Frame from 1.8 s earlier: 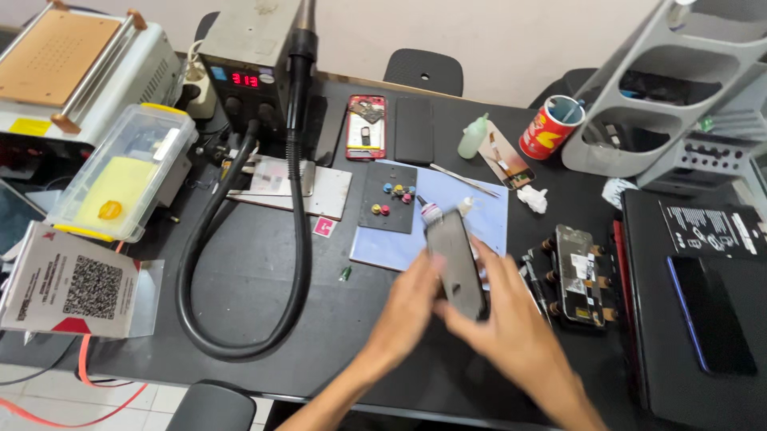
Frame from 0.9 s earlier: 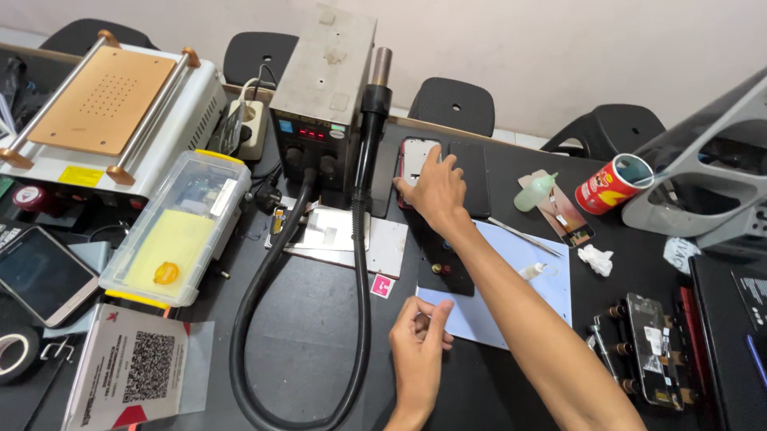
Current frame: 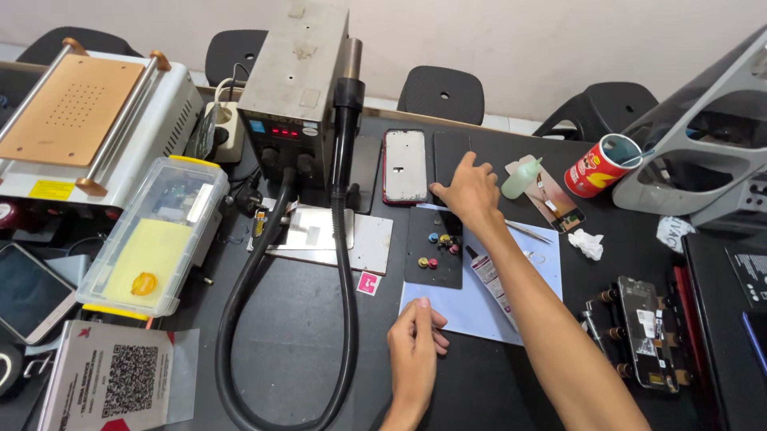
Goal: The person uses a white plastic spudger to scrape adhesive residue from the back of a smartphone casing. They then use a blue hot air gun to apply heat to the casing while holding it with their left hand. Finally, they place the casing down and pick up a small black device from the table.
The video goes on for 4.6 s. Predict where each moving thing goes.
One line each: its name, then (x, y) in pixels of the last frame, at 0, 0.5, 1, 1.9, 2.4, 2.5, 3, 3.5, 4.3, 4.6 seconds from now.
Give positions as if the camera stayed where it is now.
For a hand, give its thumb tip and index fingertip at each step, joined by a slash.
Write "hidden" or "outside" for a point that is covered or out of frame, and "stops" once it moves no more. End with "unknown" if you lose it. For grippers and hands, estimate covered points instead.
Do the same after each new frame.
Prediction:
black smartphone: (451, 164) (459, 167) (477, 286) (430, 351) (416, 356) (415, 358) (415, 364) (406, 362) (373, 350) (368, 349)
left hand: (423, 301)/(443, 325) (442, 310)/(448, 330) (441, 319)/(452, 292) (427, 347)/(411, 304) (409, 351)/(402, 323) (408, 353)/(401, 325) (409, 356)/(402, 326) (399, 355)/(391, 325) (367, 350)/(359, 312) (350, 352)/(349, 305)
right hand: (431, 189)/(471, 163) (443, 175)/(482, 155) (474, 330)/(492, 270) (490, 426)/(539, 363) (464, 420)/(494, 349) outside/(497, 358) outside/(537, 373) outside/(502, 378) outside/(485, 379) outside/(411, 386)

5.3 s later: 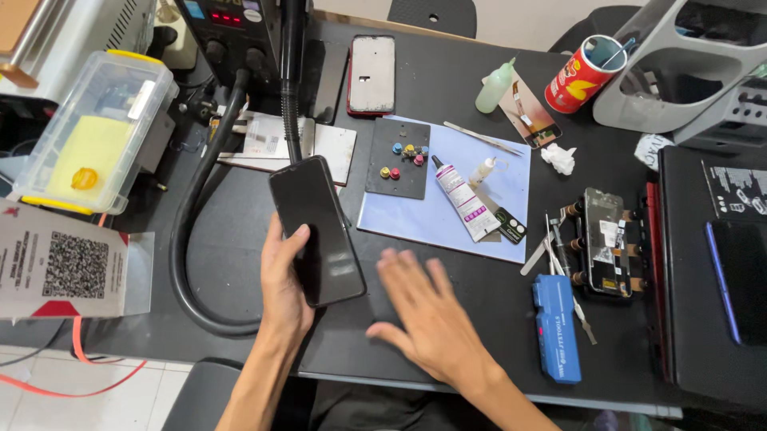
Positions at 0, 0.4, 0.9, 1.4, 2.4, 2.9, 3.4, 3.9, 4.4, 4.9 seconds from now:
black smartphone: (316, 231) (329, 237) (357, 250) (371, 261) (371, 265) (379, 259) (382, 270) stops
flat metal pry tool with black handle: (501, 219) (501, 219) (501, 219) (501, 219) (513, 215) (526, 290) (513, 329) (475, 318) (472, 318) (477, 312)
left hand: (304, 229)/(308, 195) (318, 235)/(319, 203) (349, 243)/(351, 218) (367, 250)/(363, 226) (374, 257)/(340, 224) (396, 273)/(361, 237) (459, 334)/(442, 287) (482, 339)/(471, 286) (441, 329)/(451, 276) (435, 326)/(447, 271)
right hand: (367, 335)/(386, 267) (363, 354)/(384, 283) (412, 333)/(439, 266) (427, 341)/(444, 275) (515, 230)/(525, 206) (525, 309)/(544, 278) (500, 351)/(528, 313) (480, 347)/(486, 299) (466, 346)/(480, 296) (473, 339)/(486, 292)

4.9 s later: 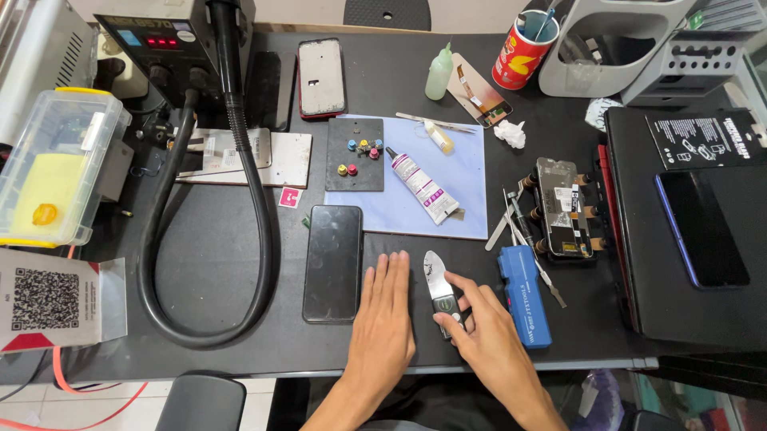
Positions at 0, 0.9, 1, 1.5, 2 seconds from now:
flat metal pry tool with black handle: (441, 295) (436, 307) (434, 311) stops
left hand: (399, 312)/(400, 257) (408, 326)/(408, 274) (409, 327)/(407, 275) (393, 312)/(387, 267) (415, 330)/(413, 281)
right hand: (437, 320)/(445, 274) (433, 335)/(440, 286) (429, 339)/(439, 288) (422, 341)/(434, 289) (432, 331)/(435, 296)

